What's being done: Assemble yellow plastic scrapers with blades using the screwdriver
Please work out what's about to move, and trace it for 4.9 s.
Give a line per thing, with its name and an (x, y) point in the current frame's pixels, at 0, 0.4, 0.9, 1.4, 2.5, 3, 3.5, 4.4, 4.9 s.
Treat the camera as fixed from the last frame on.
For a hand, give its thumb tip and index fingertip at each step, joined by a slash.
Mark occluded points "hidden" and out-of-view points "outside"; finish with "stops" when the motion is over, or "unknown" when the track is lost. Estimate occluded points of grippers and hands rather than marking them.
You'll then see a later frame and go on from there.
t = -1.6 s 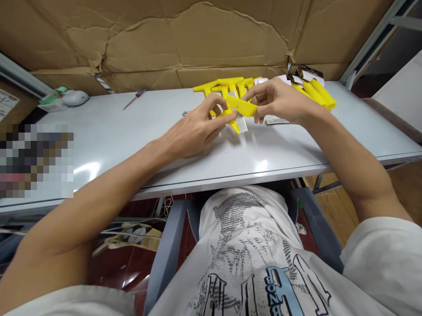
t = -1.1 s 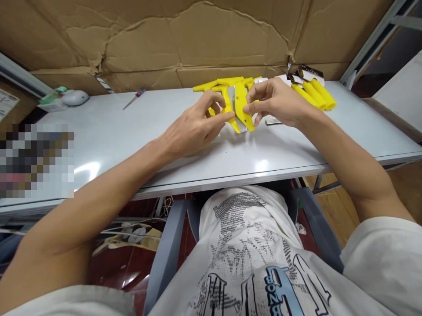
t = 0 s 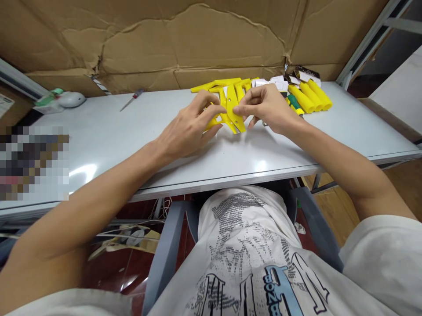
yellow plastic scraper with blade: (218, 121) (216, 121) (213, 123) (214, 125) hidden (174, 41) (163, 33) (159, 83) (159, 84)
yellow blade cover plate: (235, 110) (233, 110) (229, 111) (225, 111) hidden (191, 27) (179, 7) (169, 60) (168, 61)
left hand: (218, 127)/(226, 114) (221, 127)/(226, 113) (229, 126)/(221, 102) (225, 117)/(220, 105) unknown
right hand: (224, 114)/(242, 107) (223, 117)/(234, 105) (219, 117)/(234, 112) (210, 113)/(231, 113) unknown

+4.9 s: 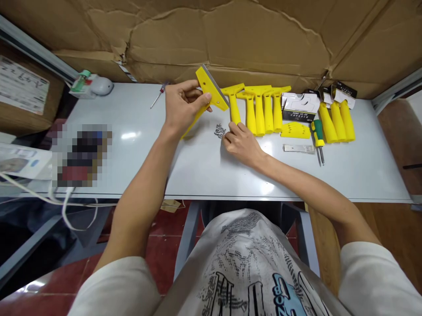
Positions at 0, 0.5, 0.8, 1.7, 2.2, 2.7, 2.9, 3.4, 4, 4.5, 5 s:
yellow plastic scraper with blade: (200, 111) (208, 114) (209, 115) (237, 134) (234, 131) (211, 122) (215, 127) (228, 134) (235, 132) (235, 133) (235, 140)
yellow blade cover plate: (210, 89) (220, 95) (222, 97) (249, 125) (247, 125) (221, 96) (227, 101) (241, 119) (244, 124) (246, 126) (251, 133)
small metal screw: hidden hidden hidden hidden (243, 120) (215, 93) (222, 98) (238, 115) (243, 122) hidden hidden
left hand: (222, 92)/(213, 88) (228, 102)/(222, 96) (230, 104)/(224, 100) (252, 137)/(237, 118) (250, 138)/(236, 118) (223, 106)/(215, 95) (227, 112)/(221, 99) (248, 129)/(238, 118) (253, 135)/(240, 125) (254, 136)/(242, 126) (260, 143)/(247, 133)
right hand: (229, 135)/(227, 143) (229, 134)/(225, 140) (228, 135)/(223, 139) (246, 114)/(243, 115) (248, 108)/(247, 122) unknown

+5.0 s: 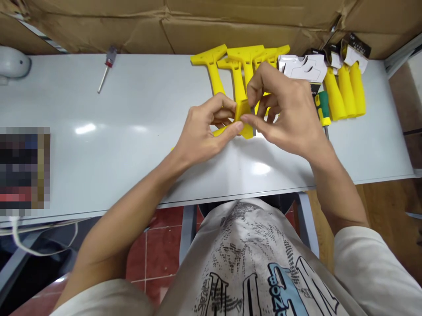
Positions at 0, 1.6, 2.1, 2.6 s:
yellow plastic scraper with blade: (223, 131) (223, 145) (221, 143) (222, 142)
yellow blade cover plate: (244, 118) (259, 152) (259, 150) (259, 148)
green and yellow screwdriver: (324, 111) (304, 106) (295, 104) (298, 106)
left hand: (257, 132)/(239, 118) (256, 162)/(249, 158) (252, 159)/(253, 159) (254, 157)/(245, 152)
right hand: (230, 120)/(246, 113) (265, 125)/(288, 69) (279, 121)/(309, 67) (278, 122)/(314, 61)

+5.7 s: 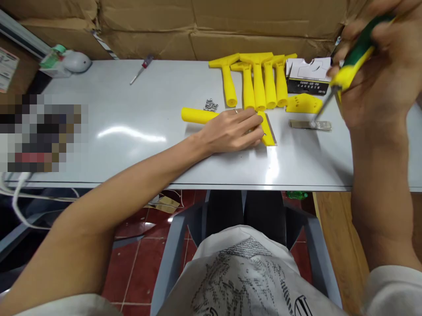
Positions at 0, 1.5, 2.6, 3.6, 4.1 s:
yellow plastic scraper with blade: (223, 118) (230, 127) stops
green and yellow screwdriver: (351, 67) (321, 70) (294, 80) (322, 64) (296, 79)
left hand: (256, 135)/(252, 136) (251, 131)/(260, 134) stops
right hand: (345, 41)/(348, 18) (307, 66)/(341, 32) (279, 103)/(319, 45) (296, 100)/(342, 12) (304, 100)/(317, 41)

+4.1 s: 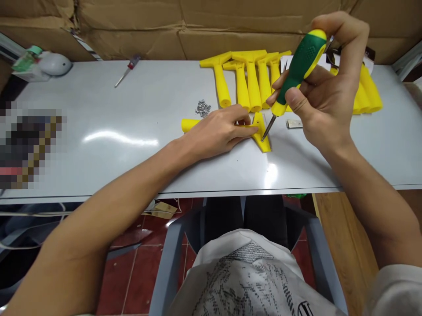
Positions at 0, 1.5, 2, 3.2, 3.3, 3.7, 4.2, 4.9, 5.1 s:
yellow plastic scraper with blade: (226, 128) (225, 127) (226, 126) (224, 139) (220, 134) (220, 123) (219, 115) stops
yellow blade cover plate: (261, 133) (262, 135) (262, 135) (261, 134) (258, 131) (256, 114) (261, 108) (266, 116) (267, 113)
green and yellow screwdriver: (295, 75) (292, 78) (289, 78) (368, 44) (348, 77) (331, 107) (332, 107) (337, 107) (337, 107)
small metal screw: (262, 140) (262, 143) (263, 143) (263, 142) (260, 140) (259, 130) (261, 126) (264, 134) (263, 133)
left hand: (250, 132)/(257, 133) (252, 135)/(257, 136) (250, 134)/(256, 136) (252, 140)/(251, 134) (250, 137)/(255, 119) (244, 120)/(248, 87) (255, 116)/(249, 90) (256, 115)/(256, 101) (256, 117)/(256, 99)
right hand: (305, 99)/(316, 32) (272, 105)/(291, 29) (283, 103)/(289, 34) (312, 68)/(318, 8) unknown

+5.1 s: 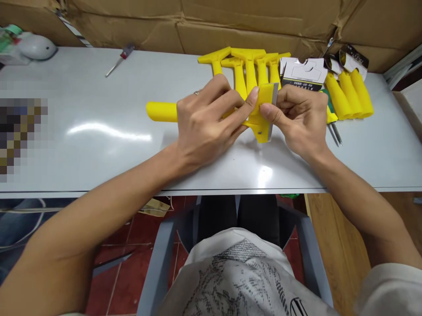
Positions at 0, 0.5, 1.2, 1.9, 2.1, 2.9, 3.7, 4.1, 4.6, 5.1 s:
yellow plastic scraper with blade: (215, 113) (220, 119) (222, 142) (220, 148) (219, 146) (219, 148) (219, 148) (219, 148) (218, 147) (223, 143)
yellow blade cover plate: (264, 113) (264, 117) (257, 141) (256, 143) (256, 142) (256, 144) (256, 143) (255, 143) (255, 143) (257, 140)
small metal screw: (260, 133) (263, 135) (258, 153) (257, 156) (256, 155) (256, 156) (256, 156) (256, 156) (257, 153) (260, 147)
left hand: (254, 117)/(254, 99) (252, 116)/(256, 107) (205, 93)/(204, 96) (204, 99)/(201, 101) (201, 96)/(199, 98) (198, 100)/(199, 100) (199, 98)/(198, 97) (191, 94)/(189, 98) (228, 116)/(226, 118) (234, 120)/(236, 124)
right hand: (249, 108)/(277, 120) (249, 114)/(266, 120) (240, 137)/(252, 139) (239, 140)/(249, 143) (239, 140)/(252, 143) (239, 142)/(249, 142) (238, 143)/(247, 142) (239, 143)/(246, 142) (239, 138)/(250, 131) (246, 130)/(248, 123)

